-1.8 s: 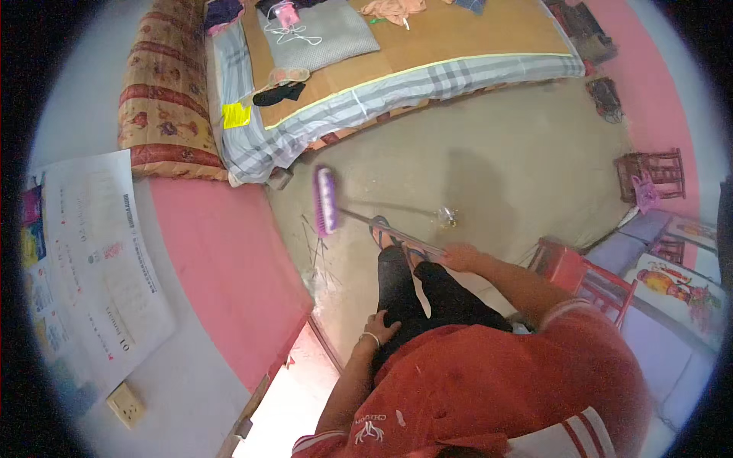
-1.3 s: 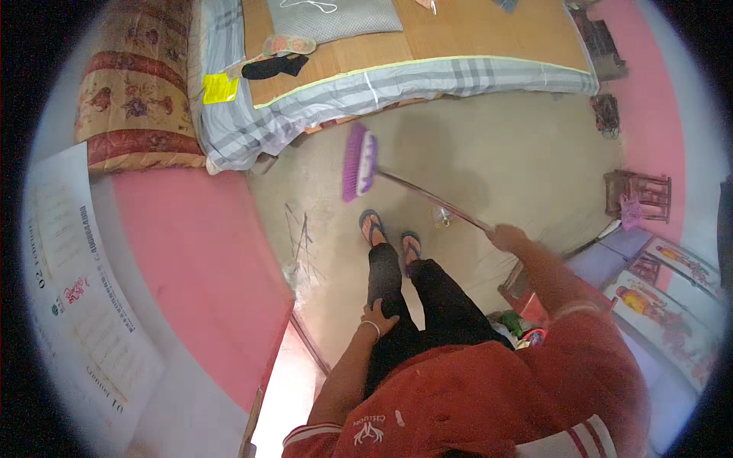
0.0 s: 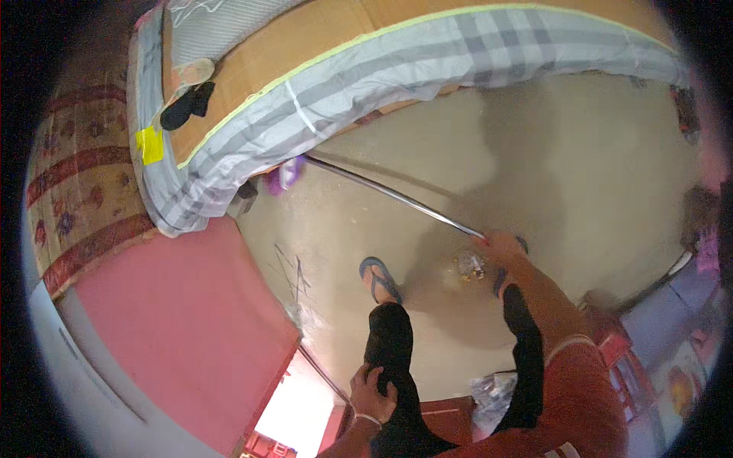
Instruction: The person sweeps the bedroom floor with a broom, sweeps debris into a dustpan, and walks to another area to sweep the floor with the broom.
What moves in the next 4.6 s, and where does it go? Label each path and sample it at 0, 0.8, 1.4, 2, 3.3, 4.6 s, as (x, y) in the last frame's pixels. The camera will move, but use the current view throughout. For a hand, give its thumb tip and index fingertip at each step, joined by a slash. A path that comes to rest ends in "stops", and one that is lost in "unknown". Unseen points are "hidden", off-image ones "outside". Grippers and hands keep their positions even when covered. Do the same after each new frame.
purple broom with metal handle: (372, 185) (414, 183) (406, 143) (527, 265) (703, 240) (585, 308)
left hand: (391, 383)/(379, 370) (386, 381)/(377, 366) (386, 376)/(378, 362) (383, 377)/(374, 359) (508, 393)/(501, 391) outside/(435, 451)
right hand: (478, 242)/(488, 243) (480, 256)/(486, 257) (425, 180)/(431, 186) (538, 395)/(542, 397) (676, 317)/(676, 318) (555, 366)/(554, 366)

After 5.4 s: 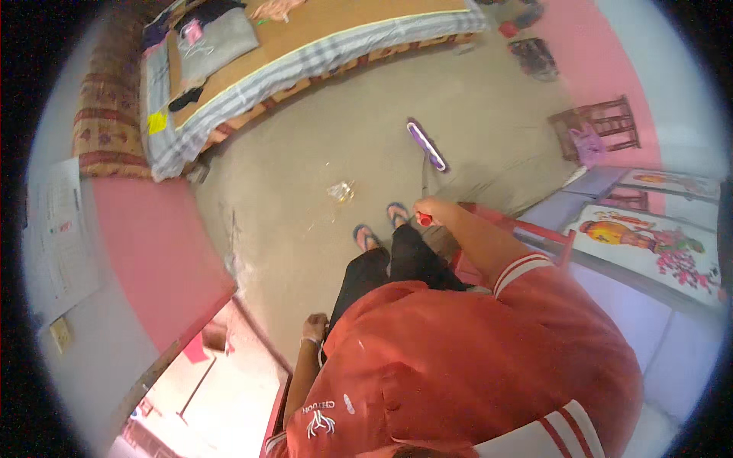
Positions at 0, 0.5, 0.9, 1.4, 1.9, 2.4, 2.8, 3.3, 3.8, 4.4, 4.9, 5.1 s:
purple broom with metal handle: (425, 168) (381, 193) (451, 152) (510, 135) (551, 118) (561, 74) (548, 37) outside outside outside outside outside
left hand: (324, 317)/(326, 320) (321, 286)/(322, 292) (313, 259)/(313, 257) (354, 201)/(356, 199) (394, 125)/(394, 125) (451, 36)/(447, 41) (486, 36)/(482, 37) (483, 27)/(478, 30) outside outside outside outside
right hand: (413, 217)/(416, 219) (396, 239)/(400, 240) (433, 179)/(439, 182) (496, 145)/(499, 152) (544, 126)/(545, 132) (562, 90)/(563, 93) (562, 62)/(564, 66) outside outside outside outside outside

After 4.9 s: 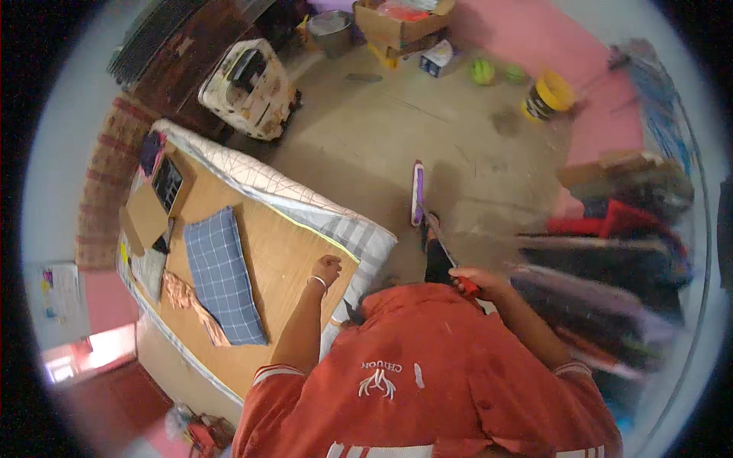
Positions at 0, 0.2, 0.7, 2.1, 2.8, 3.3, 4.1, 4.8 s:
purple broom with metal handle: (433, 227) (427, 179) (330, 146) (284, 127) (337, 49) (307, 42) (397, 96) (368, 53)
left hand: (338, 264)/(341, 265) (353, 283)/(351, 284) (395, 294)/(393, 292) (379, 217)/(381, 218) (327, 165)/(333, 168) (338, 121)/(340, 127) (316, 224)/(317, 228) (363, 155)/(365, 160)
right hand: (456, 272)/(460, 278) (476, 223)/(481, 226) (379, 133)/(387, 131) (324, 120)/(331, 120) (384, 55)/(391, 57) (326, 57)/(332, 61) (437, 114)/(447, 122) (387, 74)/(393, 82)

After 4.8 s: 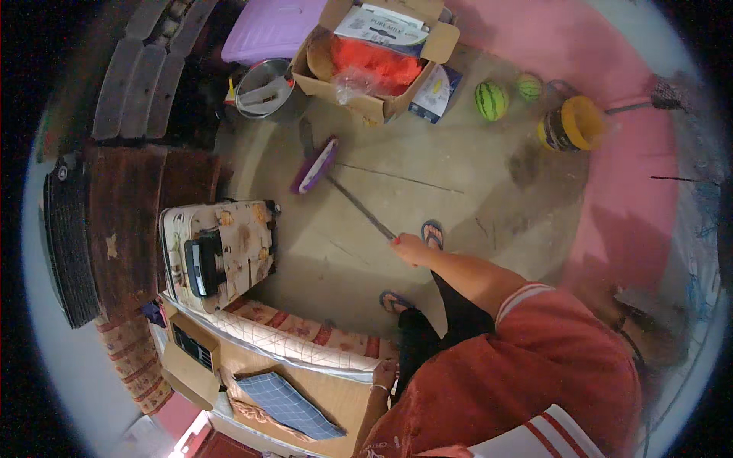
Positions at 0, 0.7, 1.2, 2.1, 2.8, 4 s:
purple broom with metal handle: (349, 197) (515, 238) (517, 164) (541, 147) (509, 167) (520, 135)
blue and white milk carton box: (435, 93) (435, 93) (435, 93) (435, 93) (436, 88) (434, 148)
left hand: (394, 362)/(396, 361) (399, 300)/(398, 304) (389, 215)/(387, 216) (467, 160)/(463, 161) (444, 101)/(431, 92) (433, 156)/(423, 166)
right hand: (390, 243)/(401, 250) (546, 298)/(551, 305) (552, 238)/(557, 244) (605, 185)/(609, 191) (573, 201)/(578, 210) (556, 165)/(560, 173)

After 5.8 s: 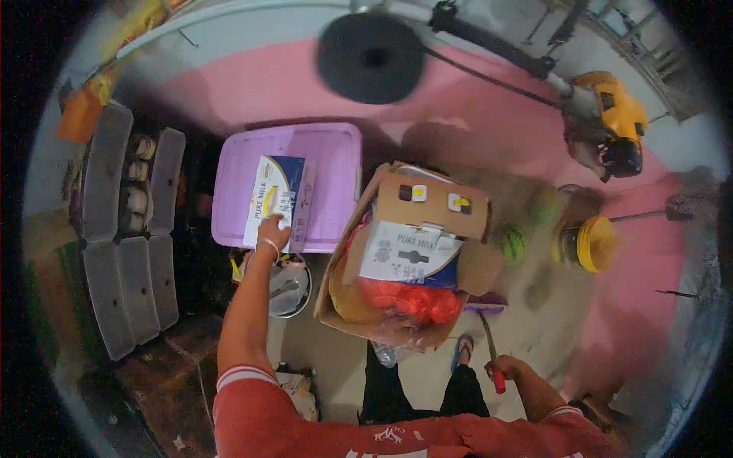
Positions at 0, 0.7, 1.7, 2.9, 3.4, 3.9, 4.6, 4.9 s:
purple broom with metal handle: (488, 332) (548, 332) (554, 234) (591, 241) (591, 242) (561, 255) (582, 302) (604, 302)
left hand: (288, 230)/(279, 218) (545, 373)/(541, 357) (544, 351)/(541, 353) (544, 337)/(539, 340) (532, 343)/(525, 347) (535, 370)/(532, 368) (499, 369)/(495, 367) (532, 305)/(529, 305)
right hand: (489, 364)/(489, 369) (552, 369)/(554, 372) (568, 257)/(566, 256) (599, 271)/(598, 272) (595, 267)/(591, 268) (563, 293)/(560, 292) (593, 338)/(590, 343) (608, 333)/(607, 335)

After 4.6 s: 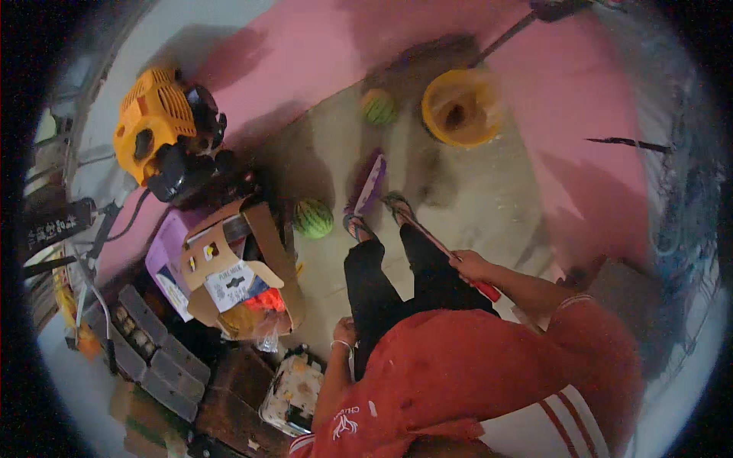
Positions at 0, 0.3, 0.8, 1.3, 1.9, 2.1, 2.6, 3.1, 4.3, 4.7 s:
purple broom with metal handle: (412, 222) (426, 223) (395, 196) (377, 214) (406, 118) (410, 129) (409, 166) (464, 255) (495, 246) (505, 273)
left hand: (349, 323)/(349, 320) (327, 268)/(329, 266) (302, 298)/(302, 297) (310, 272)/(314, 273) (333, 295)/(333, 293) (343, 297)/(344, 295) (301, 290)/(301, 293) (316, 264)/(317, 257) (382, 264)/(377, 262) (396, 258)/(389, 255)
right hand: (451, 261)/(455, 265) (452, 262)/(460, 261) (419, 228)/(427, 225) (434, 264)/(435, 246) (412, 161)/(411, 158) (414, 175)/(414, 169) (426, 227)/(425, 221) (452, 313)/(451, 308) (453, 282)/(456, 279) (461, 309)/(456, 304)

